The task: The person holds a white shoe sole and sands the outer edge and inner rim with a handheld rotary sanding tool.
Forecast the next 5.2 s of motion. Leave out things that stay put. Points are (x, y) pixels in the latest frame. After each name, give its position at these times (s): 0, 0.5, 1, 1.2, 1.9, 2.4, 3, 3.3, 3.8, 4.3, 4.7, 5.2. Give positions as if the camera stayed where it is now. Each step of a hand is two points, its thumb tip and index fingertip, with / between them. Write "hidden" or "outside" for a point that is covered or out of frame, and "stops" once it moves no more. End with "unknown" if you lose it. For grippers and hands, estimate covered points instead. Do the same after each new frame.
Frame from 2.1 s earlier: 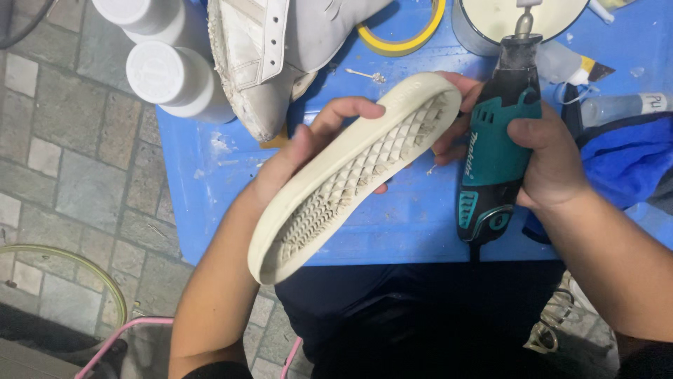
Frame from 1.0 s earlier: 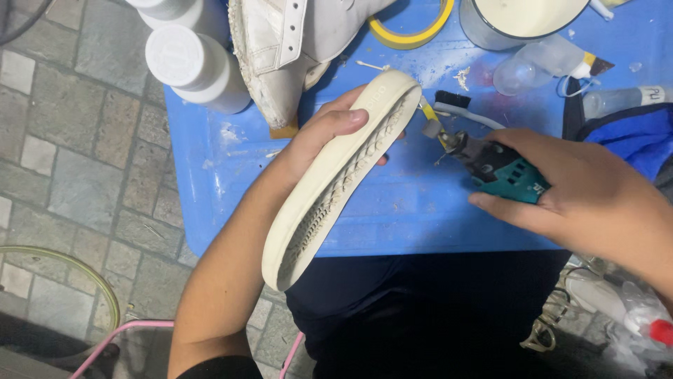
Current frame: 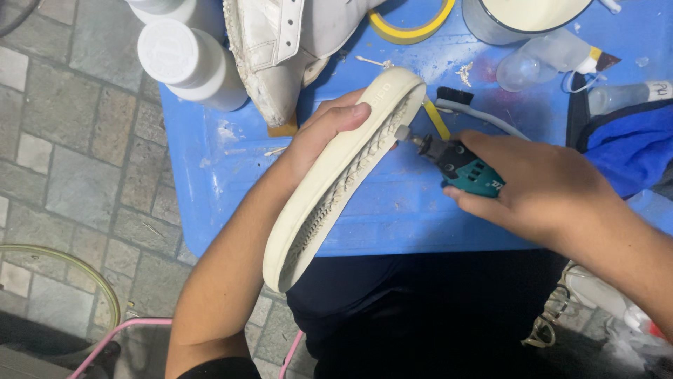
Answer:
teal and black rotary sanding tool: (478, 176) (478, 174) (460, 190) (471, 172) (461, 191) (463, 183) (461, 184) (463, 181) (462, 188) (454, 194) (450, 206) (445, 208)
left hand: (368, 107)/(403, 96) (369, 107)/(404, 97) (362, 105)/(402, 96) (356, 102)/(398, 95) (349, 100)/(399, 96) (348, 99)/(399, 92) (347, 97)/(400, 95) (345, 97)/(399, 97) (343, 94)/(396, 96) (342, 90)/(389, 95) (341, 88)/(390, 91) (341, 93)/(397, 88)
right hand: (456, 195)/(469, 133) (450, 195)/(467, 133) (436, 208)/(448, 147) (448, 196)/(462, 132) (437, 210)/(448, 149) (442, 204)/(451, 139) (442, 205)/(449, 142) (441, 201)/(451, 140) (441, 208)/(446, 146) (434, 209)/(437, 154) (434, 221)/(432, 168) (431, 223)/(425, 169)

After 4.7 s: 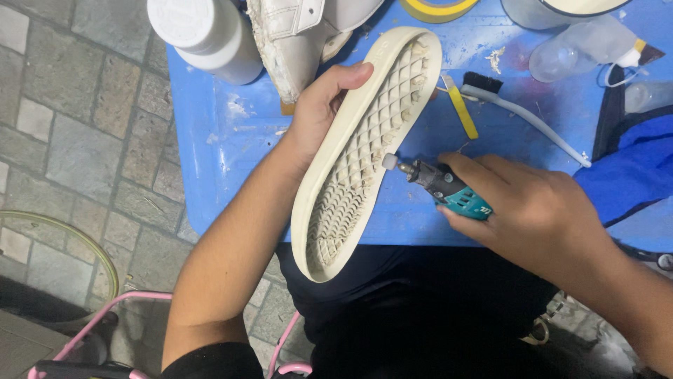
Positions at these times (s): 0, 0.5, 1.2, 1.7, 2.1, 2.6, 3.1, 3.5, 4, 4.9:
teal and black rotary sanding tool: (467, 200) (461, 201) (463, 200) (461, 203) (470, 196) (462, 211) (462, 213) (465, 206) (483, 195) (482, 199)
left hand: (362, 66)/(412, 73) (362, 71)/(421, 71) (367, 70)/(423, 74) (369, 69)/(421, 77) (366, 67)/(422, 72) (366, 66)/(422, 76) (364, 65)/(412, 79) (365, 64)/(403, 72) (371, 58)/(414, 74) (375, 64)/(431, 73)
right hand: (448, 214)/(452, 159) (444, 216)/(444, 159) (444, 214)/(447, 158) (444, 216)/(444, 161) (448, 209)/(455, 152) (450, 222)/(443, 171) (450, 224)/(444, 172) (450, 220)/(445, 164) (454, 200)/(470, 148) (457, 213)/(468, 153)

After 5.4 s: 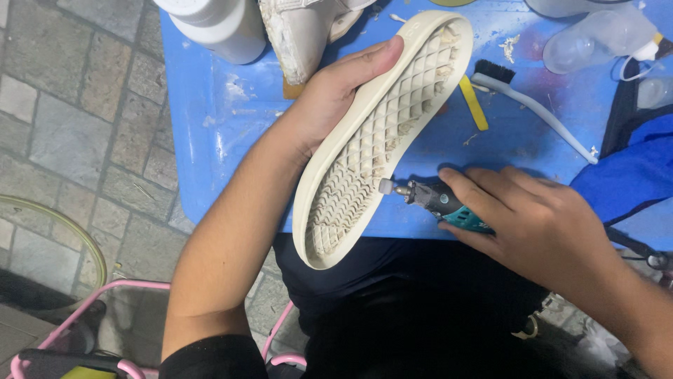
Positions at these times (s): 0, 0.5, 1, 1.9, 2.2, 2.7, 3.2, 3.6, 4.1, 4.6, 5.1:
white rubber shoe sole: (377, 139) (379, 141) (381, 140) (381, 121) (400, 108) (402, 84) (418, 38) (411, 44) (409, 43) (404, 44) (405, 47)
teal and black rotary sanding tool: (466, 214) (468, 215) (472, 215) (511, 211) (545, 206) (550, 199) (514, 191) (507, 169) (506, 160) (505, 167) (509, 147)
left hand: (393, 42)/(442, 52) (398, 44)/(441, 63) (402, 46)/(442, 65) (358, 80)/(420, 35) (396, 54)/(423, 23) (374, 98)/(423, 17) (409, 24)/outside (402, 22)/outside (399, 21)/outside stops
right hand: (450, 230)/(451, 176) (454, 230)/(452, 176) (459, 232)/(458, 173) (482, 231)/(491, 167) (506, 231)/(518, 157) (513, 222)/(529, 153) (492, 211)/(505, 148) (491, 196)/(499, 119) (490, 188)/(499, 111) (493, 197)/(496, 122) (498, 177)/(502, 96)

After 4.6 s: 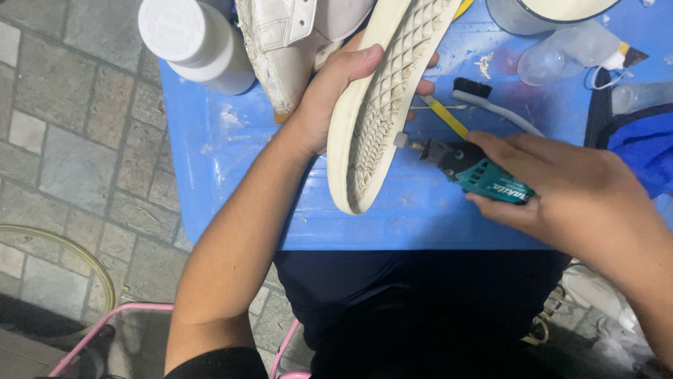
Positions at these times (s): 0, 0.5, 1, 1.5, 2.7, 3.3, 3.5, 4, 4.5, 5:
white rubber shoe sole: (387, 72) (388, 74) (388, 74) (389, 76) (390, 76) (391, 76) (392, 75) (395, 75) (399, 61) (363, 61)
teal and black rotary sanding tool: (490, 179) (492, 160) (473, 197) (469, 202) (476, 195) (474, 197) (468, 205) (469, 209) (501, 187) (488, 172)
left hand: (376, 50)/(418, 19) (375, 54)/(417, 17) (377, 53)/(415, 18) (379, 56)/(415, 17) (384, 54)/(418, 17) (385, 55)/(415, 19) (385, 55)/(418, 19) (387, 52)/(419, 21) (355, 106)/(408, 12) (345, 123)/(374, 6)
right hand: (482, 207)/(478, 137) (485, 189)/(481, 114) (474, 216)/(456, 155) (474, 224)/(454, 163) (480, 219)/(465, 159) (479, 220)/(462, 162) (471, 226)/(455, 169) (468, 231)/(452, 172) (487, 210)/(484, 144) (480, 199)/(479, 126)

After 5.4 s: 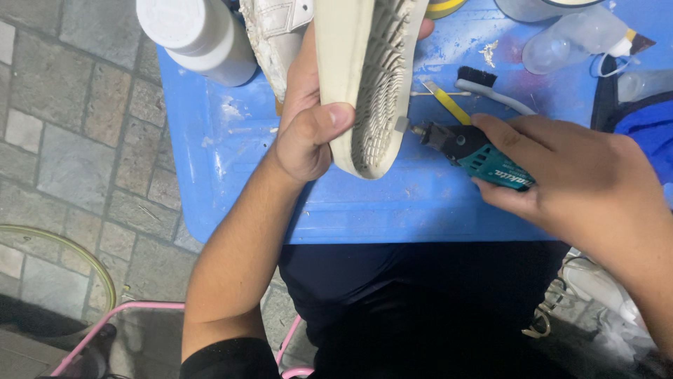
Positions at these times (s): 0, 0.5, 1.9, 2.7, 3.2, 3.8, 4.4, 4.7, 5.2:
white rubber shoe sole: (366, 51) (366, 48) (360, 50) (321, 82) (339, 78) (343, 90) (331, 93) (330, 99) (332, 104)
teal and black rotary sanding tool: (493, 163) (495, 163) (486, 176) (511, 161) (511, 165) (506, 168) (502, 175) (507, 177) (518, 171)
left hand: (348, 116)/(378, 1) (343, 110)/outside (336, 105)/outside (321, 161)/(330, 35) (323, 174)/(357, 28) (312, 209)/(332, 50) (327, 199)/(359, 32) (332, 191)/(364, 25) (344, 200)/(364, 33)
right hand: (487, 196)/(484, 118) (490, 194)/(486, 117) (488, 203)/(477, 136) (499, 186)/(508, 112) (497, 195)/(508, 119) (493, 199)/(506, 125) (494, 206)/(503, 127) (495, 209)/(505, 133) (502, 202)/(517, 122)

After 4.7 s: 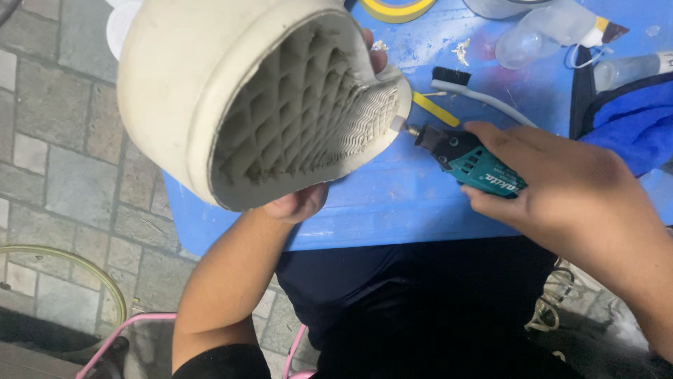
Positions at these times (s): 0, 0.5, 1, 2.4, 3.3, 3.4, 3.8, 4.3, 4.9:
white rubber shoe sole: (289, 105) (289, 110) (295, 112) (291, 117) (333, 220) (341, 222) (373, 210) (397, 212) (313, 169)
teal and black rotary sanding tool: (483, 171) (492, 163) (478, 180) (501, 177) (575, 177) (572, 177) (580, 178) (588, 182) (540, 160)
left hand: (291, 192)/(322, 34) (301, 200)/(321, 41) (306, 205)/(328, 49) (369, 177)/(297, 25) (288, 185)/(346, 191) (291, 190)/(353, 197) (313, 261)/(345, 210) (344, 208)/(399, 170) (311, 95)/(349, 122)
right hand: (475, 202)/(477, 127) (481, 195)/(487, 116) (474, 207)/(471, 134) (486, 209)/(486, 139) (570, 210)/(520, 174) (573, 204)/(516, 173) (599, 201)/(508, 155) (612, 209)/(531, 183) (550, 169)/(507, 123)

